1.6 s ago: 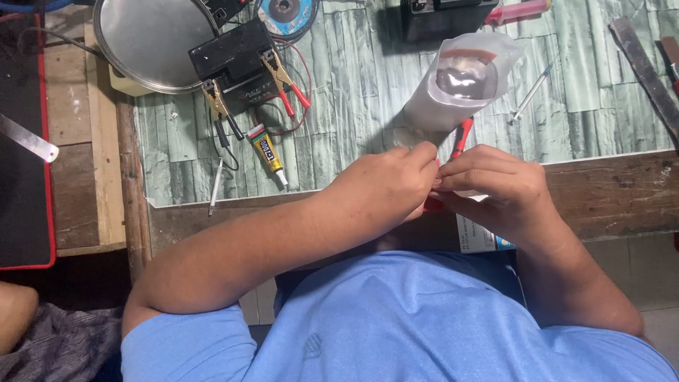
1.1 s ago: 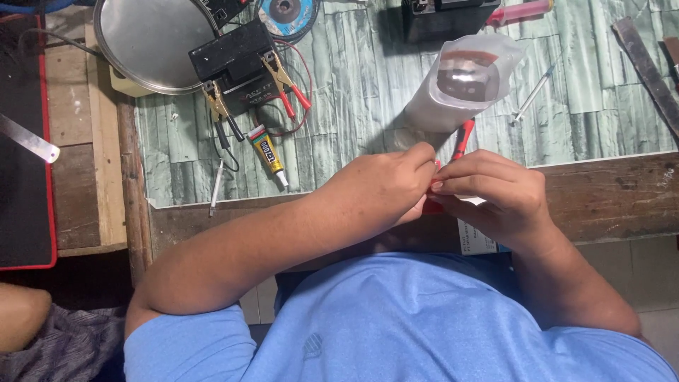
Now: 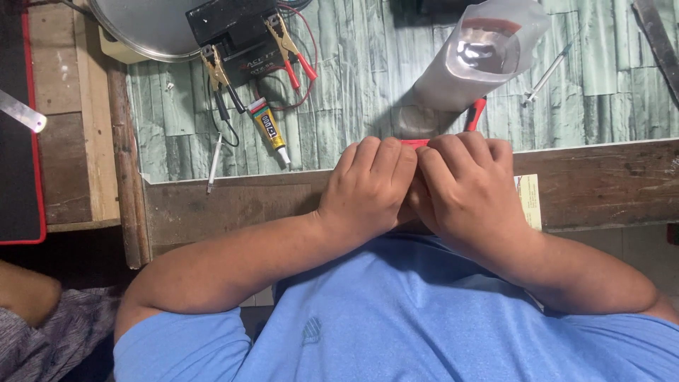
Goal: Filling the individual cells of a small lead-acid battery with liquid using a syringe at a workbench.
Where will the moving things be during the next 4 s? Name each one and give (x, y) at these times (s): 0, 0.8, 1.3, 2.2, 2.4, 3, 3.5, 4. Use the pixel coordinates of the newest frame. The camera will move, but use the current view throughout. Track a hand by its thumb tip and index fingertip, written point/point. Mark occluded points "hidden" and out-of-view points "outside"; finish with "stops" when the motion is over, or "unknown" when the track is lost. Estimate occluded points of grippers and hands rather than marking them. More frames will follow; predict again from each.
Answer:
red-topped Titan battery: (414, 164) (415, 176) (434, 174) (434, 177) (433, 178) (431, 168) (426, 168) (424, 170)
left hand: (414, 169)/(402, 160) (417, 171)/(402, 158) (439, 157)/(414, 154) (443, 156)/(414, 155) (440, 157)/(413, 158) (413, 175)/(408, 159) (401, 176)/(400, 161) (414, 165)/(397, 153)
right hand: (416, 169)/(428, 170) (412, 171)/(427, 159) (458, 152)/(443, 141) (455, 153)/(443, 134) (455, 153)/(442, 133) stops

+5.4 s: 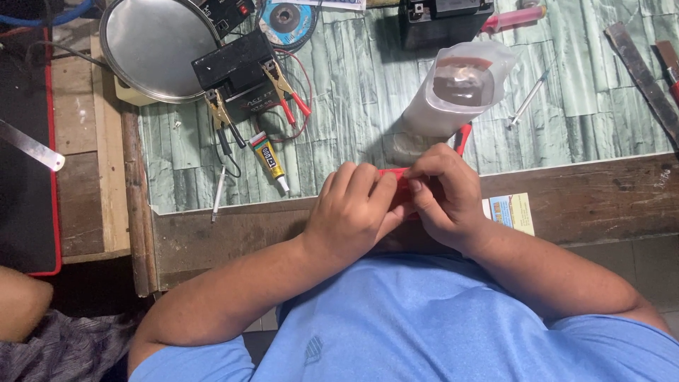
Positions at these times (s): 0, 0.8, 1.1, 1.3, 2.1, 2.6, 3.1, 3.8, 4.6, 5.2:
left hand: (406, 201)/(388, 180) (367, 207)/(376, 192) (361, 201)/(370, 191) (362, 198)/(367, 190) (360, 203)/(364, 196) (359, 202)/(362, 197) (364, 213)/(363, 196) (368, 205)/(359, 190) (362, 207)/(366, 170) (360, 196)/(369, 175)
right hand: (416, 179)/(407, 175) (435, 198)/(433, 189) (435, 199)/(441, 191) (432, 198)/(436, 189) (431, 196)/(441, 195) (431, 201)/(438, 196) (432, 202)/(436, 195) (440, 194)/(437, 190) (435, 207)/(429, 156) (439, 209)/(431, 161)

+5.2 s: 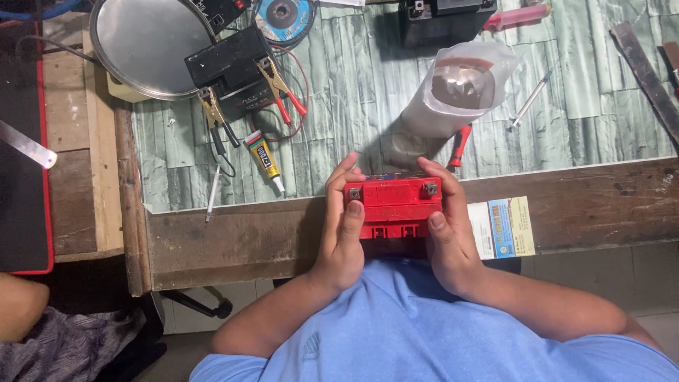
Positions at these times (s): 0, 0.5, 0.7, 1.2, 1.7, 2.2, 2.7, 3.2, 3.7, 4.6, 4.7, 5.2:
left hand: (354, 202)/(364, 179) (368, 227)/(366, 192) (377, 227)/(372, 188) (386, 233)/(359, 163) (384, 231)/(384, 177) (370, 225)/(380, 168) (375, 227)/(379, 163) (366, 228)/(376, 164) (364, 225)/(372, 157) (379, 234)/(375, 167) (381, 236)/(374, 167) (375, 241)/(370, 170)
right hand: (435, 216)/(428, 165) (440, 211)/(421, 168) (431, 217)/(410, 157) (428, 216)/(407, 166) (427, 209)/(408, 159) (434, 217)/(418, 139) (433, 230)/(421, 136) (429, 216)/(416, 133) (429, 229)/(422, 131) (419, 222)/(406, 149) (415, 227)/(404, 155) (417, 225)/(405, 155)

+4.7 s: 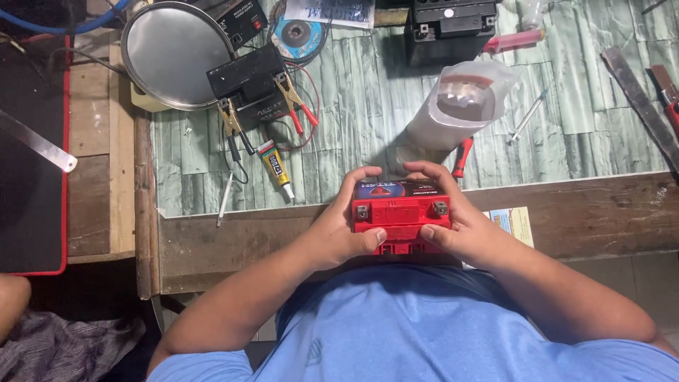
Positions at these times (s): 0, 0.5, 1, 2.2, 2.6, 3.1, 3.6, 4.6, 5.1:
left hand: (390, 240)/(382, 175) (383, 244)/(378, 177) (382, 240)/(378, 180) (392, 243)/(374, 169) (397, 242)/(373, 168) (388, 229)/(375, 166) (362, 220)/(370, 160) (382, 219)/(386, 187) (382, 216)/(382, 189)
right hand: (422, 232)/(411, 165) (423, 231)/(411, 164) (421, 232)/(412, 166) (415, 233)/(416, 157) (412, 235)/(414, 155) (415, 225)/(404, 162) (428, 211)/(409, 154) (421, 218)/(408, 172) (413, 244)/(415, 183)

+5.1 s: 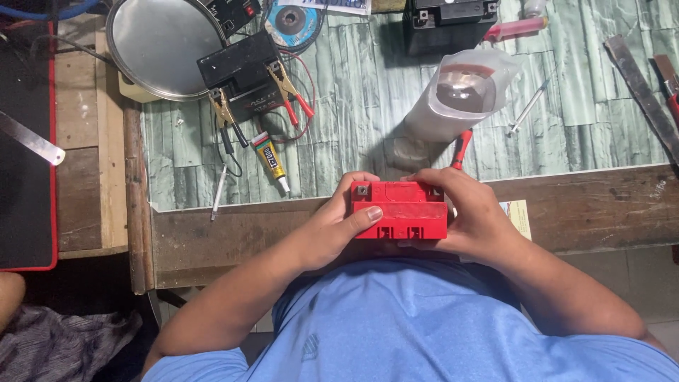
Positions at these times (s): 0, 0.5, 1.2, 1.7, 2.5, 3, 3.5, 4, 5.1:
red-topped Titan battery: (399, 210) (394, 208) (394, 204) (391, 207) (392, 210) (392, 211) (388, 210) (383, 209) (375, 188)
left hand: (380, 212)/(380, 184) (384, 222)/(369, 161) (403, 240)/(411, 164) (400, 245)/(413, 175) (401, 245)/(416, 174) (362, 246)/(373, 157) (367, 251)/(364, 155) (362, 256)/(365, 156) (374, 208)/(381, 149)
right hand: (411, 240)/(413, 178) (408, 243)/(410, 176) (405, 238)/(411, 173) (405, 239)/(411, 179) (398, 242)/(403, 182) (412, 242)/(397, 179) (399, 245)/(359, 174) (410, 233)/(370, 189) (403, 229)/(387, 165)

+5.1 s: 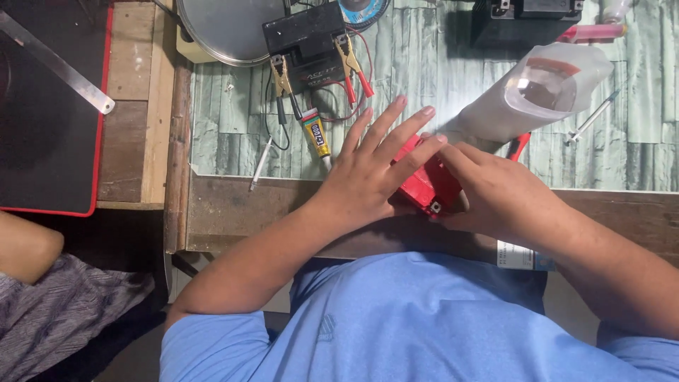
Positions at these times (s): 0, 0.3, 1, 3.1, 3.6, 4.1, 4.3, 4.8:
red-topped Titan battery: (422, 180) (417, 167) (414, 124) (451, 26) (437, 37) stops
black battery with open cells: (525, 17) (525, 17) (525, 17) hidden hidden hidden (521, 242) (453, 203)
left hand: (414, 201)/(440, 139) (441, 190)/(423, 124) (416, 162)/(418, 113) (467, 79)/outside (407, 170)/(450, 136) (415, 194)/(451, 163) (443, 258)/(466, 169) (432, 230)/(447, 168)
right hand: (445, 226)/(437, 159) (437, 213)/(434, 123) (480, 208)/(515, 158) unknown

